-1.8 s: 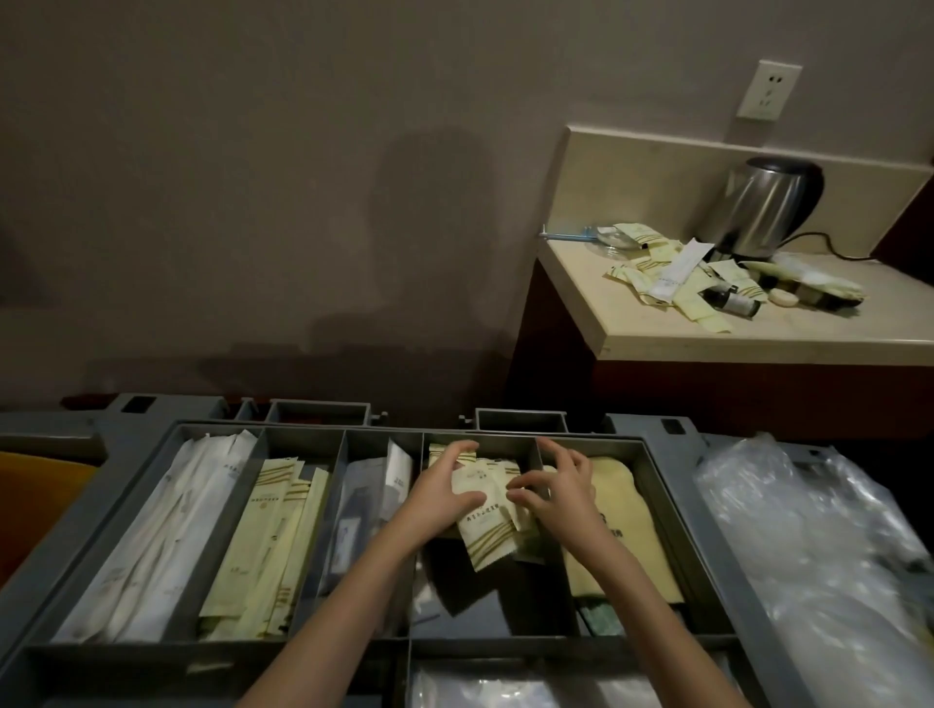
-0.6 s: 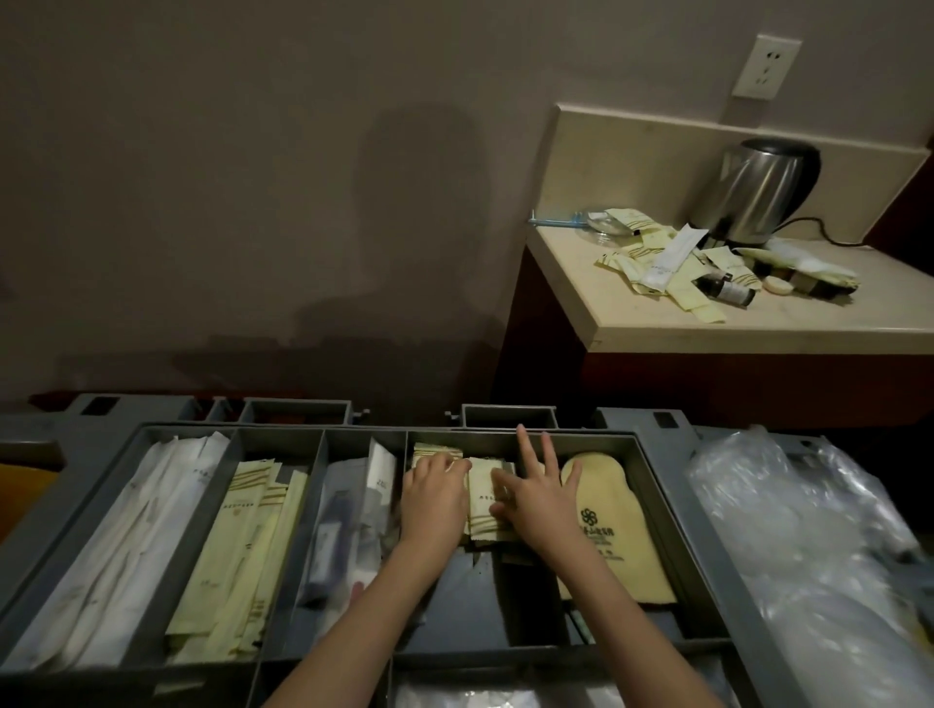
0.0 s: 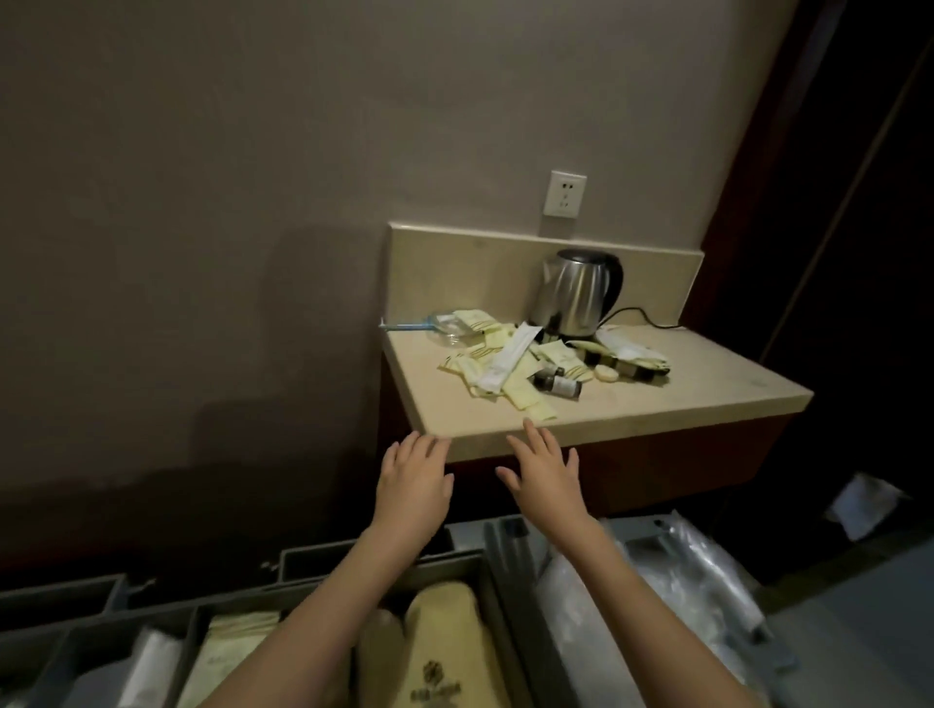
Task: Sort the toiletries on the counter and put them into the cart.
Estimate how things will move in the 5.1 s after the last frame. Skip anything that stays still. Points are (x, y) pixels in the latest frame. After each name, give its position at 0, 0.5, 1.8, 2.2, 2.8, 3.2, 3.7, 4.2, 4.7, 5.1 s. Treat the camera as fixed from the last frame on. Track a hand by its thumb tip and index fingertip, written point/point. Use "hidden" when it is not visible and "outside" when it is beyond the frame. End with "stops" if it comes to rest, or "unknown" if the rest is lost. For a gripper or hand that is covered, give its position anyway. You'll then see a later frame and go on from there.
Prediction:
long white toiletry packet: (508, 358) (508, 358) (540, 381) (540, 391) (447, 418) (450, 423) (452, 411) (433, 399) (429, 408) (454, 411)
pair of long yellow packets: (522, 391) (522, 391) (523, 391) (552, 401) (457, 414) (460, 425) (464, 410) (447, 391) (441, 399) (468, 403)
small yellow sachet: hidden (497, 399) (497, 399) (497, 399) (497, 399) (489, 399) (494, 396) (466, 380) (463, 390) (487, 391)
left hand: (452, 461)/(449, 421) (494, 405)/(489, 377) (542, 420)/(545, 407) (553, 373)/(486, 374) (477, 395)/(457, 388) (476, 414)/(462, 397) (480, 376)/(454, 383) (456, 377)/(445, 370) (452, 384)/(435, 379) (477, 382)/(459, 373)
right hand: (500, 461)/(510, 429) (507, 391)/(523, 374) (540, 389)/(551, 385) (556, 406)/(564, 382) (492, 400)/(500, 394) (482, 414)/(498, 405) (484, 386)/(485, 386) (477, 365)/(496, 350) (468, 377)/(469, 372) (485, 402)/(473, 395)

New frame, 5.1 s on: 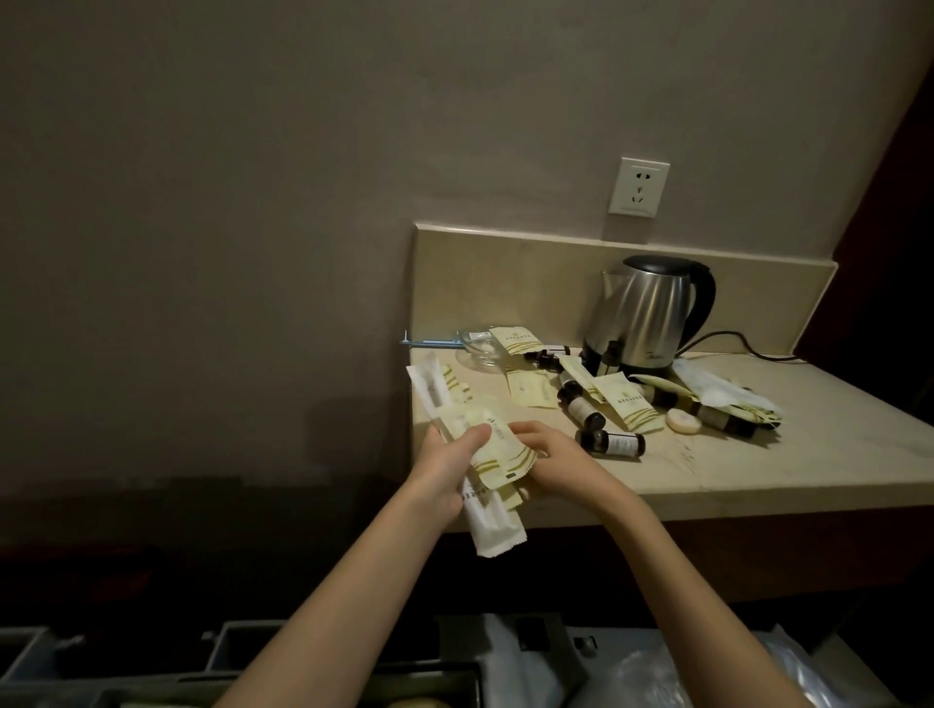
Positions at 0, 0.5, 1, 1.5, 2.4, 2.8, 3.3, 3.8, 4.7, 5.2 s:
long white toiletry packet: (464, 460) (471, 480) (466, 491) (395, 587) outside outside outside outside outside outside
pair of long yellow packets: (482, 453) (489, 465) (488, 475) (429, 563) outside outside outside outside outside outside
small yellow sachet: hidden hidden hidden (453, 477) outside outside outside outside outside outside
small yellow sachet: (493, 448) (502, 471) (498, 489) (418, 600) hidden hidden outside outside outside outside
left hand: (492, 428)/(471, 412) (500, 456)/(495, 441) (500, 468)/(498, 439) (442, 553)/(435, 508) outside outside outside outside outside outside
right hand: (502, 454)/(491, 441) (537, 429)/(519, 428) (518, 431)/(513, 410) (459, 521)/(457, 483) outside outside outside outside outside outside

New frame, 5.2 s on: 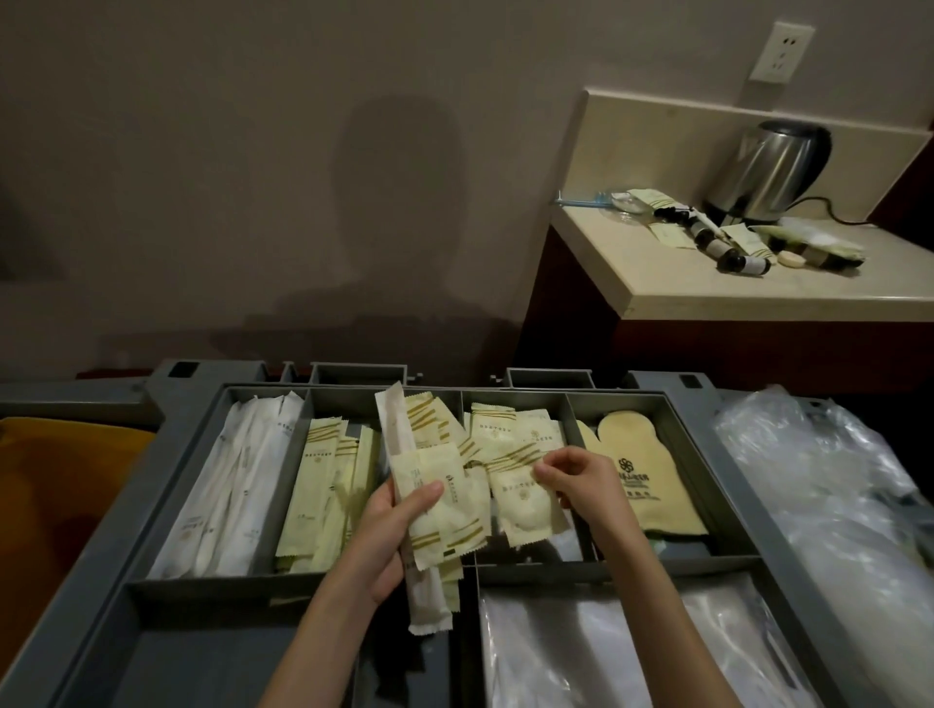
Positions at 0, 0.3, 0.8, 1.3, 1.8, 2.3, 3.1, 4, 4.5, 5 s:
long white toiletry packet: (410, 508) (407, 514) (421, 517) (417, 516) (398, 515) (433, 521) (457, 513) (476, 516) stops
pair of long yellow packets: (436, 501) (434, 507) (446, 511) (444, 508) (422, 507) (461, 512) (490, 505) (505, 509) stops
small yellow sachet: (524, 496) (504, 519) (513, 537) (513, 537) hidden hidden hidden hidden hidden hidden
small yellow sachet: hidden (451, 440) (482, 460) (511, 475) (500, 524) hidden hidden hidden (514, 525) (514, 525)
small yellow sachet: hidden hidden hidden hidden (460, 506) (502, 508) (556, 510) (550, 523) (546, 532) hidden
small yellow sachet: (442, 505) (439, 511) (452, 516) (445, 514) (425, 509) (462, 520) (491, 509) (507, 516) (575, 502) (551, 519)
left hand: (445, 488)/(440, 469) (444, 493)/(435, 472) (460, 500)/(450, 474) (456, 500)/(450, 476) (431, 494)/(425, 473) (474, 505)/(463, 475) (496, 495)/(489, 472) (517, 501)/(504, 471) (491, 495)/(492, 474) (501, 494)/(487, 470)
right hand: (531, 468)/(532, 468) (517, 501)/(521, 500) (520, 473)/(514, 466) (532, 469)/(536, 451) (513, 524)/(518, 515) (509, 472)/(498, 464) (577, 511)/(587, 515) (526, 492)/(530, 490) (591, 493)/(599, 485) (571, 501)/(574, 500)

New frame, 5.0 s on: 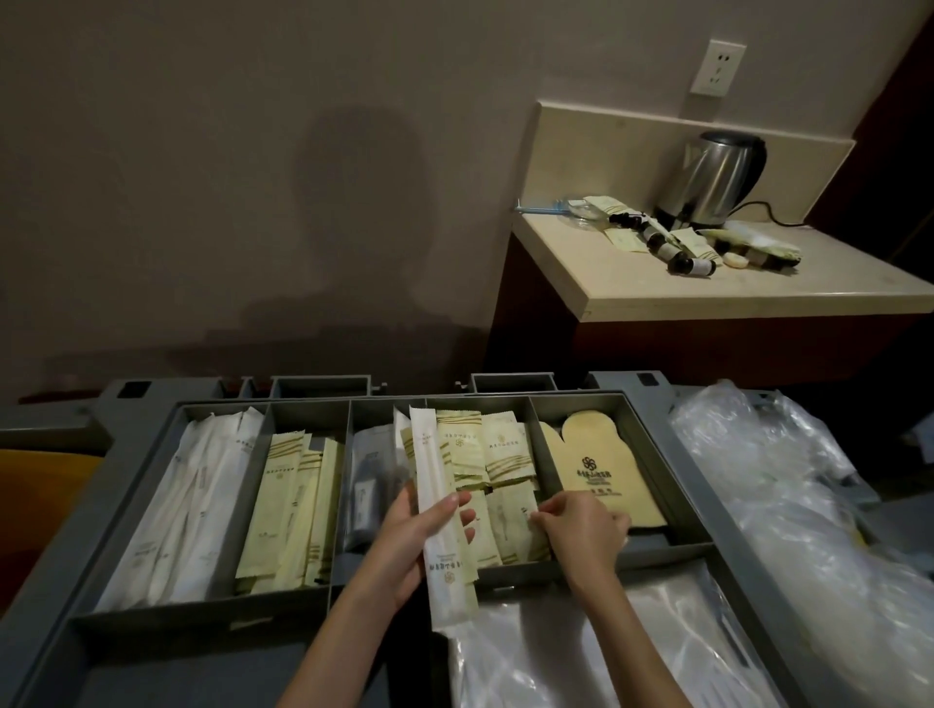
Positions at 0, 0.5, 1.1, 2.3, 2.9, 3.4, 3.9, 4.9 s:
long white toiletry packet: (438, 518) (426, 500) (257, 490) (171, 489) stops
pair of long yellow packets: (461, 518) (396, 479) (159, 532) (299, 504) stops
left hand: (464, 500)/(450, 476) (443, 480)/(416, 465) (169, 504)/(165, 484) (279, 469)/(273, 443) (456, 538)/(467, 495) outside outside outside/(921, 363)
right hand: (535, 502)/(538, 501) (414, 523)/(432, 493) (241, 496)/(244, 478) (311, 481)/(319, 473) (508, 570)/(513, 544) outside outside outside

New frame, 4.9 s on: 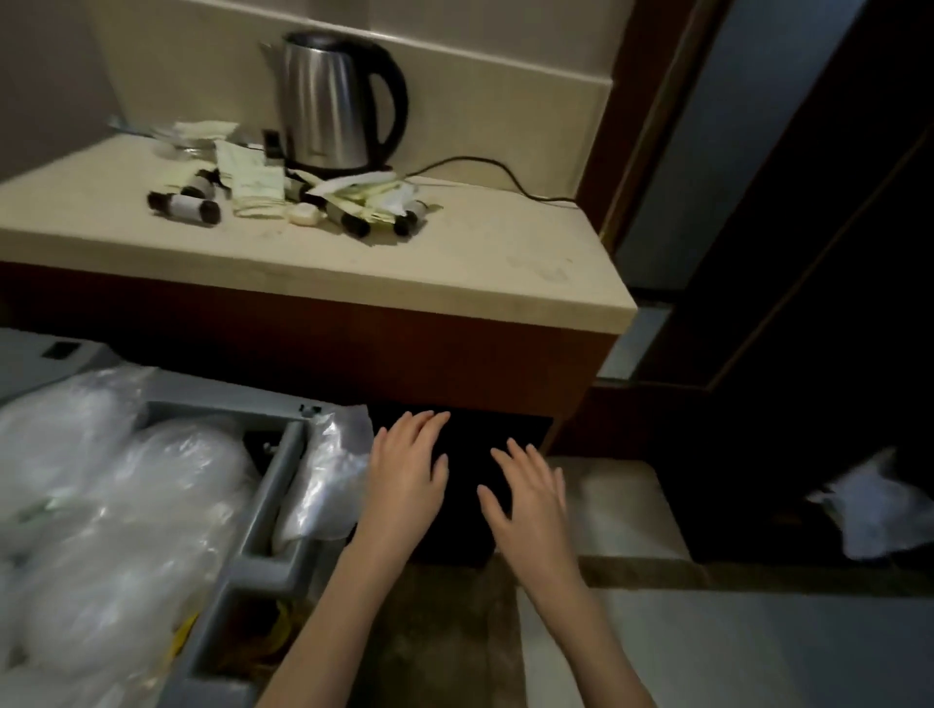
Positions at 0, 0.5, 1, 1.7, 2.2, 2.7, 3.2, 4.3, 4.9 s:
long white toiletry packet: (394, 197) (394, 197) (394, 197) (411, 181) (391, 189) (304, 196) (346, 202) (320, 206) (338, 207)
long white toiletry packet: (350, 182) (350, 182) (350, 182) (350, 182) (350, 182) (361, 185) (384, 173) (322, 201) (342, 202)
long yellow toiletry packet: hidden hidden (376, 207) (376, 207) (376, 207) (376, 207) hidden (342, 217) (349, 234)
left hand: (443, 440)/(443, 396) (275, 382)/(255, 338) (352, 206)/(346, 175) (400, 178)/(401, 172) (406, 180)/(407, 164) (327, 213)/(306, 146) (356, 169)/(346, 179) (339, 163)/(344, 181) (360, 198)/(365, 189)
right hand: (480, 473)/(492, 432) (339, 319)/(337, 283) (393, 207)/(394, 175) (424, 198)/(414, 187) (429, 157)/(418, 156) (342, 199)/(329, 179) (385, 195)/(379, 174) (366, 178)/(360, 173) (389, 207)/(391, 193)

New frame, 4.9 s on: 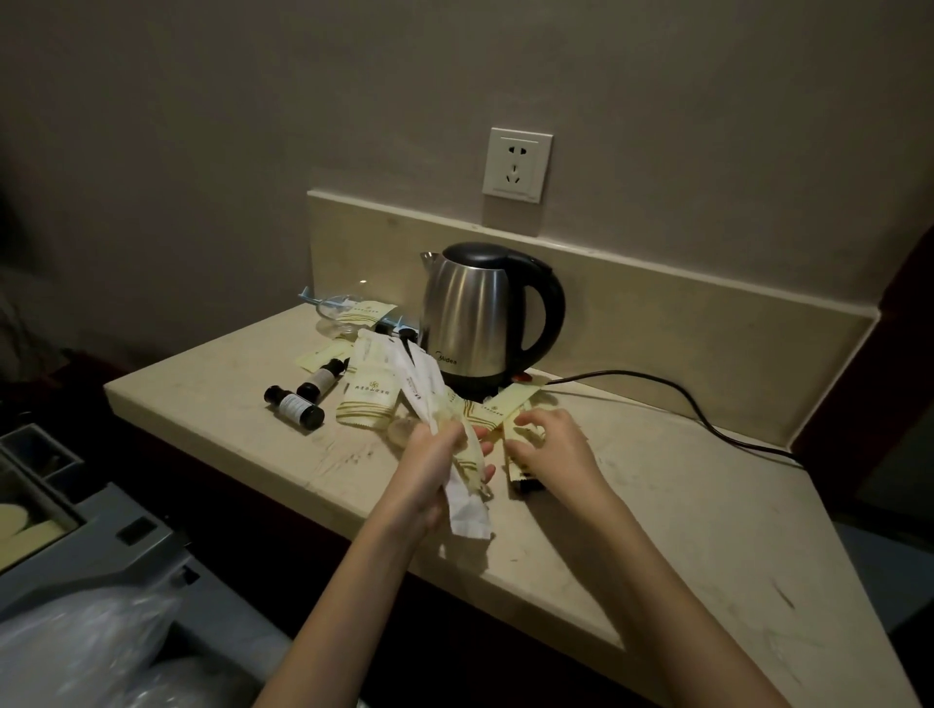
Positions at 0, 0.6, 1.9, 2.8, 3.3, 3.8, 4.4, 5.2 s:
long white toiletry packet: (438, 438) (463, 444) (447, 443) (452, 418) (462, 423) (423, 411) (335, 411) (388, 513)
long white toiletry packet: (445, 432) (468, 435) (456, 439) (463, 415) (470, 418) (431, 408) (345, 405) (402, 508)
long yellow toiletry packet: (461, 435) (484, 442) (476, 453) (471, 430) (478, 432) (443, 415) (375, 428) (445, 506)
long yellow toiletry packet: (520, 445) (557, 435) (485, 459) (483, 430) (494, 435) (453, 417) (373, 427) (432, 533)
small yellow sachet: hidden hidden (525, 418) (493, 455) hidden hidden hidden hidden
small yellow sachet: (509, 401) hidden hidden (540, 407) (570, 385) (453, 382) (377, 372) (432, 499)
small yellow sachet: (428, 389) (428, 389) (428, 389) (428, 389) (428, 389) (425, 392) (422, 395) (464, 502)
left hand: (464, 436)/(476, 422) (514, 422)/(491, 421) (491, 427)/(464, 422) (506, 427)/(473, 395) (514, 428)/(475, 397) (480, 382)/(430, 375) (387, 393)/(345, 379) (451, 499)/(414, 468)
right hand: (506, 437)/(514, 415) (572, 448)/(574, 420) (532, 459)/(523, 436) (547, 431)/(554, 409) (581, 403)/(585, 385) (476, 409)/(459, 393) (425, 406)/(438, 384) (469, 491)/(457, 482)

